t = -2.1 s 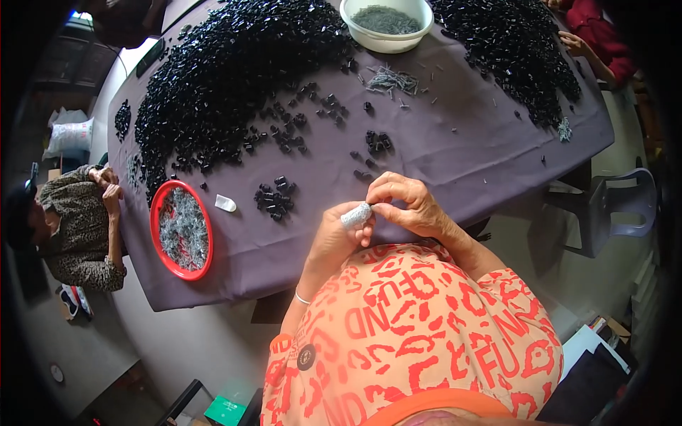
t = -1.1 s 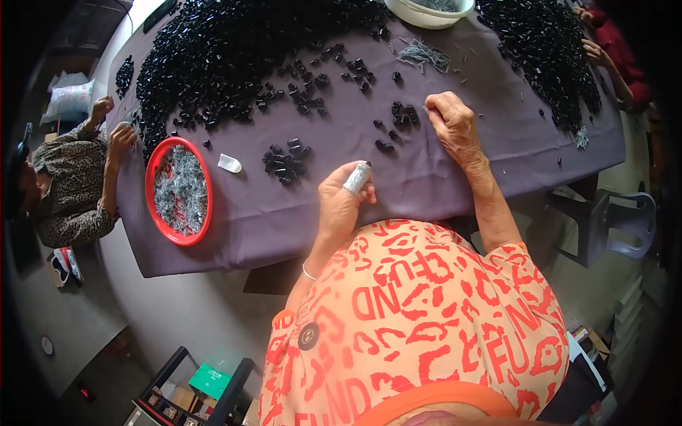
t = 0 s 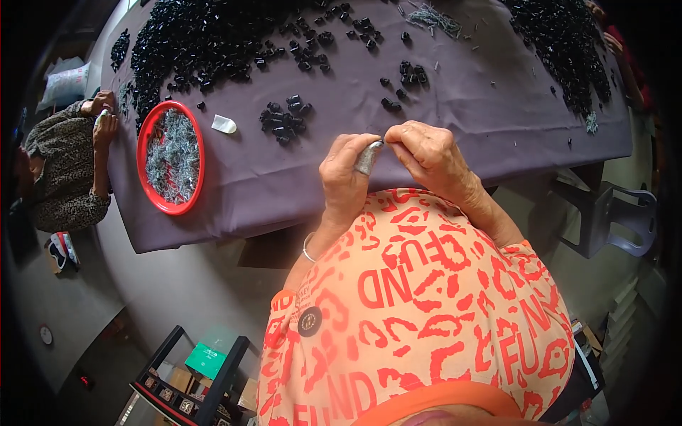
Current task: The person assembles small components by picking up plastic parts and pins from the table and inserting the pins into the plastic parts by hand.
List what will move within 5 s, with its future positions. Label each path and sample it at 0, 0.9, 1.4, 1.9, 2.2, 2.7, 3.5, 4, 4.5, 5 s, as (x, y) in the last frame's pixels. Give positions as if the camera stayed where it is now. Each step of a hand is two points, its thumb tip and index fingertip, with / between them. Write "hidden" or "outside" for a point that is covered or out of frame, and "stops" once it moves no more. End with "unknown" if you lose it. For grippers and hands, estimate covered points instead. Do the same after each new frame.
black plastic shell: (394, 106) (393, 103) (392, 100) (392, 130) (392, 137) (391, 145) (386, 142) (382, 139) hidden hidden
left hand: (369, 148)/(373, 139) (369, 142)/(374, 137) (370, 142)/(373, 136) (375, 148)/(377, 141) (376, 153)/(378, 145) (379, 158)/(380, 148) (375, 148)/(378, 134) (366, 148)/(382, 138) (380, 138)/(383, 139) (378, 149)/(381, 140)
right hand: (395, 143)/(391, 137) (397, 110)/(396, 97) (397, 105)/(390, 92) (400, 137)/(396, 125) (401, 144)/(396, 131) (399, 149)/(396, 139) (395, 141)/(391, 134) (390, 144)/(377, 126) (393, 147)/(378, 126) (371, 163)/(358, 126)

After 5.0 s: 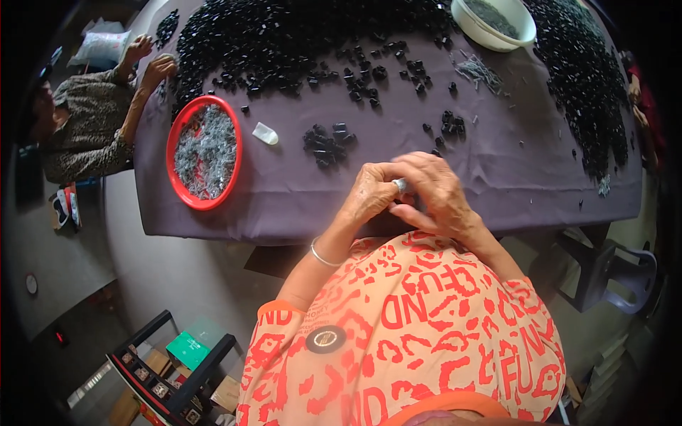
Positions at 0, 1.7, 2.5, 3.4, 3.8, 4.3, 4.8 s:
small black plastic part: hidden hidden (440, 124) (414, 175) (418, 173) (406, 169) (410, 170)
left hand: (407, 186)/(410, 179) (410, 185)/(408, 179) (386, 168)/(387, 160) (406, 182)/(413, 180) (411, 180)/(420, 178) (399, 175)/(405, 171) (403, 178)/(409, 171)
right hand: (400, 200)/(395, 165) (438, 144)/(438, 136) (444, 131)/(445, 122) (421, 180)/(418, 177) (425, 175)/(424, 173) (473, 123)/(473, 116) (427, 172)/(425, 166)

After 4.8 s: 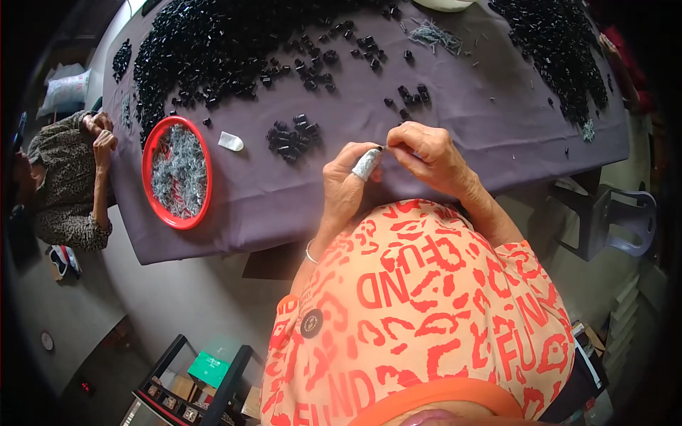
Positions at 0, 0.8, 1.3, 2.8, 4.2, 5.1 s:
black plastic shell: hidden hidden hidden hidden (400, 141) (392, 157)
left hand: (374, 158)/(379, 150) (373, 166)/(377, 156) (370, 171)/(374, 163) (370, 161)/(372, 152) (372, 160)/(375, 151) (380, 168)/(382, 158)
right hand: (397, 147)/(394, 142) (391, 156)/(390, 150) (383, 162)/(383, 158) (419, 117)/(419, 108) (403, 148)/(401, 136) (401, 164)/(398, 154)

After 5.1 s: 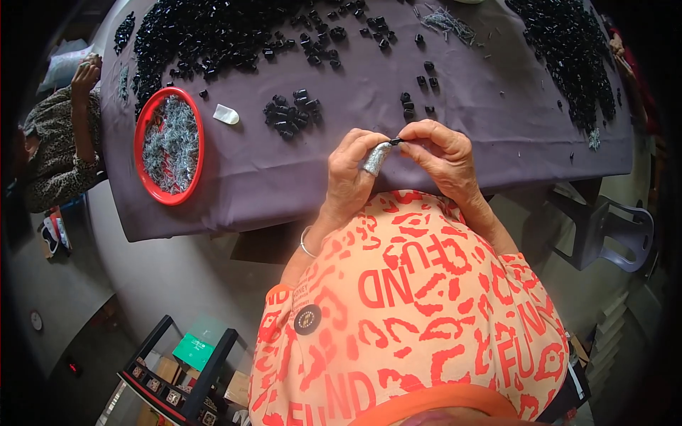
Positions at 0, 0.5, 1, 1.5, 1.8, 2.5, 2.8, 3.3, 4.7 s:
small black plastic part: (429, 110) (429, 110) (429, 110) (429, 110) (429, 110) (429, 110) (429, 110) hidden (384, 126)
left hand: (382, 151)/(385, 140) (382, 154)/(385, 144) (384, 154)/(387, 142) (378, 149)/(381, 140) (382, 146)/(384, 145) (372, 159)/(365, 153) (374, 156)/(364, 146) (320, 124)/(319, 117) (378, 132)/(380, 127)
right hand: (404, 148)/(402, 138) (405, 150)/(401, 141) (403, 154)/(398, 145) (394, 148)/(389, 131) (394, 150)/(388, 131) (348, 182)/(334, 140) (349, 174)/(338, 134) (426, 115)/(427, 107) (443, 62)/(444, 54)

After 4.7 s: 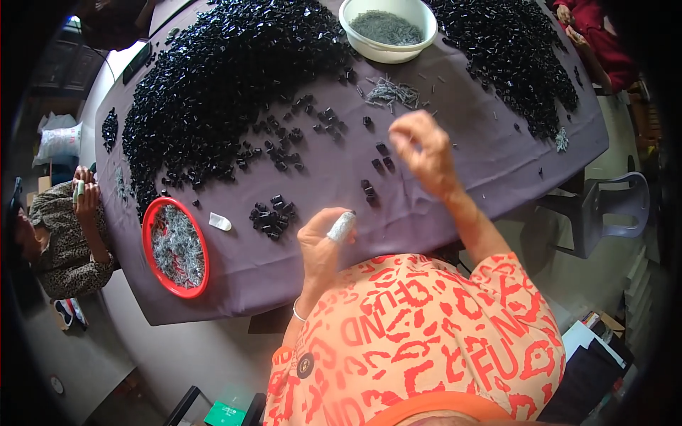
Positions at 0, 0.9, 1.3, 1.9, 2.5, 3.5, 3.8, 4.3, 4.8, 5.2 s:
small black plastic part: (353, 213) (362, 224) (352, 211) (351, 221) (356, 225) (347, 225) stops
black plastic shell: (372, 199) (372, 199) (372, 199) (372, 199) (372, 199) (372, 199) (371, 193) (369, 189) (366, 213) (367, 220)
left hand: (349, 220)/(350, 213) (355, 229)/(356, 224) (346, 220)/(347, 214) (344, 231)/(347, 222) (352, 234)/(354, 228) (342, 234)/(344, 225) stops
right hand: (393, 138)/(393, 131) (411, 144)/(410, 141) (388, 132)/(391, 131) (364, 224)/(361, 221) (367, 231)/(363, 225) (388, 196)/(384, 191) (377, 195)/(376, 187) (379, 190)/(372, 183) (373, 207)/(367, 201) (374, 218)/(368, 211)

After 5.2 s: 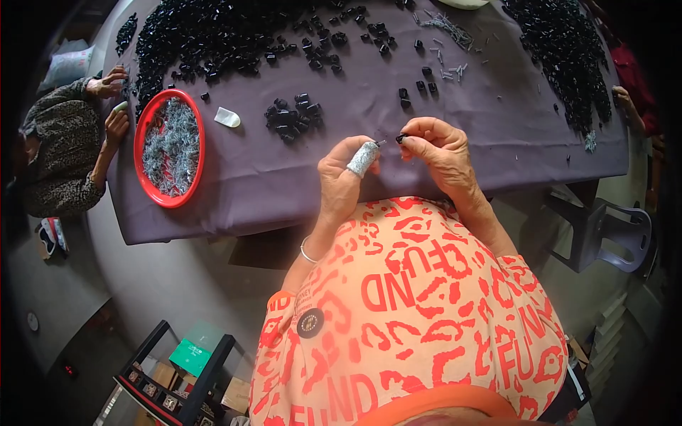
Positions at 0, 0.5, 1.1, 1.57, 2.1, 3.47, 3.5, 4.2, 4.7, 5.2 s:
small black plastic part: (377, 144) (391, 152) (392, 151) (389, 147) hidden hidden hidden hidden hidden hidden
left hand: (370, 151)/(374, 145) (384, 160)/(387, 152) (388, 162)/(389, 153) (381, 155)/(382, 143) (379, 146)/(385, 144) (377, 151)/(373, 146) (379, 152)/(376, 147) (315, 121)/(310, 107) (362, 144)/(362, 128) (392, 99)/(391, 85)
right hand: (408, 140)/(401, 131) (405, 157)/(403, 145) (402, 159)/(401, 149) (400, 149)/(395, 133) (391, 152)/(381, 128) (349, 172)/(339, 141) (349, 170)/(340, 141) (434, 61)/(438, 60) (439, 94)/(441, 86) (422, 108)/(423, 103)

